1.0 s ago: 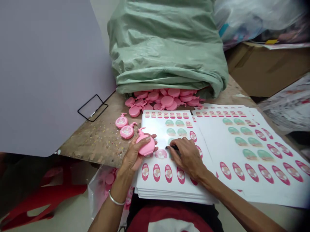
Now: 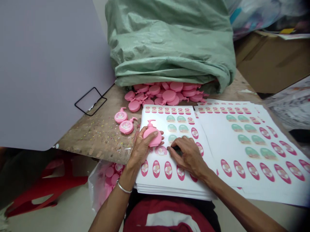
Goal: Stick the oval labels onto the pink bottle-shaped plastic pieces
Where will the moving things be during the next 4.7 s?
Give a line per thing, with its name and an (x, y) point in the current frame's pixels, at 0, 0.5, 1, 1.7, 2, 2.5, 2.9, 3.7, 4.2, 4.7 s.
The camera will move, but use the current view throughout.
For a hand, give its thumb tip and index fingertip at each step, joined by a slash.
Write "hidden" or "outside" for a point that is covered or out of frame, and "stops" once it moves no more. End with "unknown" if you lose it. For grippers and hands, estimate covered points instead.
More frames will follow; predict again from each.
pink plastic bottle piece: (121, 117) (121, 117) (121, 117) (121, 117) (121, 117) (121, 117) (121, 117) (121, 117) (99, 116) (100, 119)
pink plastic bottle piece: (153, 137) (152, 135) (156, 138) (157, 137) (156, 137) (155, 137) (156, 144) (122, 135) stops
pink plastic bottle piece: hidden hidden hidden hidden hidden hidden hidden (129, 106) (123, 109) (132, 117)
black tweezers: (175, 148) (181, 148) (173, 135) (173, 134) (172, 134) (171, 134) (163, 122) (141, 98) (150, 103) (167, 136)
left hand: (159, 131)/(155, 128) (143, 122)/(155, 126) (144, 124)/(157, 124) (143, 122)/(158, 124) (143, 121)/(158, 124) (155, 128)/(158, 126) (168, 154)/(163, 141) (120, 125)/(119, 124) (124, 108)/(123, 104) unknown
right hand: (170, 147)/(173, 150) (170, 147)/(174, 145) (165, 138)/(163, 132) (165, 137)/(163, 131) (164, 136)/(162, 131) (164, 135)/(163, 130) (152, 140)/(158, 116) (130, 110)/(133, 101) (144, 104)/(144, 105) (164, 134)/(164, 135)

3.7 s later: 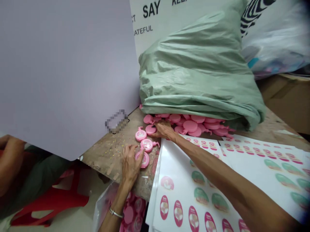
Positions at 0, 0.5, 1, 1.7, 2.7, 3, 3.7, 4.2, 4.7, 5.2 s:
pink plastic bottle piece: (140, 135) (125, 136) stops
pink plastic bottle piece: (151, 130) (145, 132) (153, 141) (170, 160) (177, 166) (178, 167) (179, 167) (180, 168) (178, 178) (133, 146)
black tweezers: (162, 124) (173, 131) (193, 172) (182, 183) (200, 169) (200, 169) (200, 170) (199, 168) (201, 153) (215, 168)
left hand: (142, 149)/(141, 147) (146, 132)/(146, 127) unknown
right hand: (151, 134)/(154, 126) (168, 132)/(166, 132) (189, 169)/(188, 170) (178, 179)/(178, 183) (192, 168)/(189, 162) (193, 170)/(190, 164) (193, 169)/(189, 164) (194, 169)/(190, 162) (188, 156)/(192, 144) (188, 124)/(195, 126)

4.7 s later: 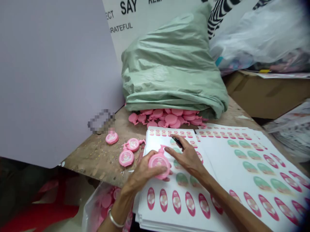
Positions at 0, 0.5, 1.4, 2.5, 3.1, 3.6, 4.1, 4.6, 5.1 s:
pink plastic bottle piece: (159, 166) (118, 144) (116, 146) stops
pink plastic bottle piece: hidden (171, 119) (150, 155) (155, 161) (154, 143) (155, 142) (156, 143) (158, 143) (151, 145)
black tweezers: (178, 142) (189, 152) (211, 173) hidden (174, 139) (173, 139) stops
white sticker sheet: (178, 175) (178, 175) (178, 175) hidden (241, 165) stops
left hand: (165, 164)/(162, 156) (120, 135)/(118, 136) (161, 151)/(158, 147) (164, 154)/(158, 149) (157, 136)/(157, 135) (157, 136)/(157, 136) unknown
right hand: (167, 146)/(171, 135) (169, 118)/(175, 119) (197, 174)/(205, 166) unknown

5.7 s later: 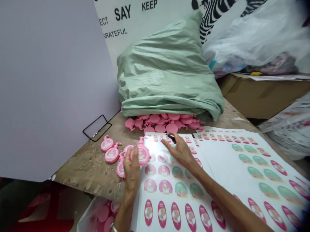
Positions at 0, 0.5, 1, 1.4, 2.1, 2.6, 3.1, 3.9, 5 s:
pink plastic bottle piece: (140, 155) (125, 142) stops
pink plastic bottle piece: (171, 128) (174, 125) (153, 146) (146, 136) (150, 135) (149, 135) (149, 135) (158, 155) (158, 153)
black tweezers: (171, 138) (183, 123) (165, 148) (160, 143) (160, 143) (160, 143) (157, 147) (174, 150) (170, 149)
left hand: (136, 149)/(139, 148) (129, 141)/(128, 137) unknown
right hand: (163, 139)/(168, 133) (173, 123)/(179, 126) (158, 148)/(159, 147) (159, 143)/(159, 145) (158, 143)/(159, 145) (157, 143)/(159, 144) (152, 146)/(156, 146) (168, 151)/(167, 147) (165, 151)/(164, 147)

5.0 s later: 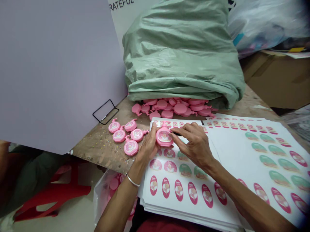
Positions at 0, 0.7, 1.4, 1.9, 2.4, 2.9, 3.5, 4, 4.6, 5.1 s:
pink plastic bottle piece: (164, 137) (166, 135) (141, 135) (125, 121) stops
pink plastic bottle piece: hidden hidden hidden hidden (168, 113) (152, 125) (159, 142) (157, 140) (162, 141) (162, 141)
black tweezers: (178, 132) (187, 125) (177, 119) (172, 112) (193, 114) (186, 145) (181, 140) (187, 139) (179, 138) (178, 138)
left hand: (157, 122)/(167, 126) (172, 139)/(171, 129) (142, 132)/(138, 132) (143, 123)/(142, 121) (176, 113)/(172, 110) (149, 120)/(156, 120) (162, 135)/(161, 135) (159, 134)/(159, 133) (153, 130)/(164, 132) unknown
right hand: (172, 133)/(171, 130) (180, 128)/(181, 118) (171, 122)/(174, 117) (164, 115)/(171, 115) (188, 113)/(187, 114) (183, 143)/(184, 147) (178, 139)/(179, 141) (178, 137)/(182, 139) (171, 139)/(169, 136) (170, 138)/(167, 135)

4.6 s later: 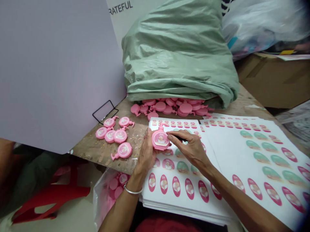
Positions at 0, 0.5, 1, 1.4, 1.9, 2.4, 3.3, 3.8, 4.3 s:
pink plastic bottle piece: (160, 139) (160, 139) (160, 138) (160, 138) (154, 144) (139, 125) (136, 122) stops
pink plastic bottle piece: (186, 108) (186, 108) (186, 108) (186, 108) (186, 108) (177, 118) (158, 140) (156, 138) (163, 142)
black tweezers: (176, 136) (175, 135) (175, 135) (174, 134) (176, 122) (177, 132) (180, 149) (178, 151) (181, 139)
right hand: (168, 137)/(166, 134) (167, 136)/(165, 133) (167, 135)/(165, 133) (166, 135)/(165, 133) (167, 130)/(173, 117) unknown

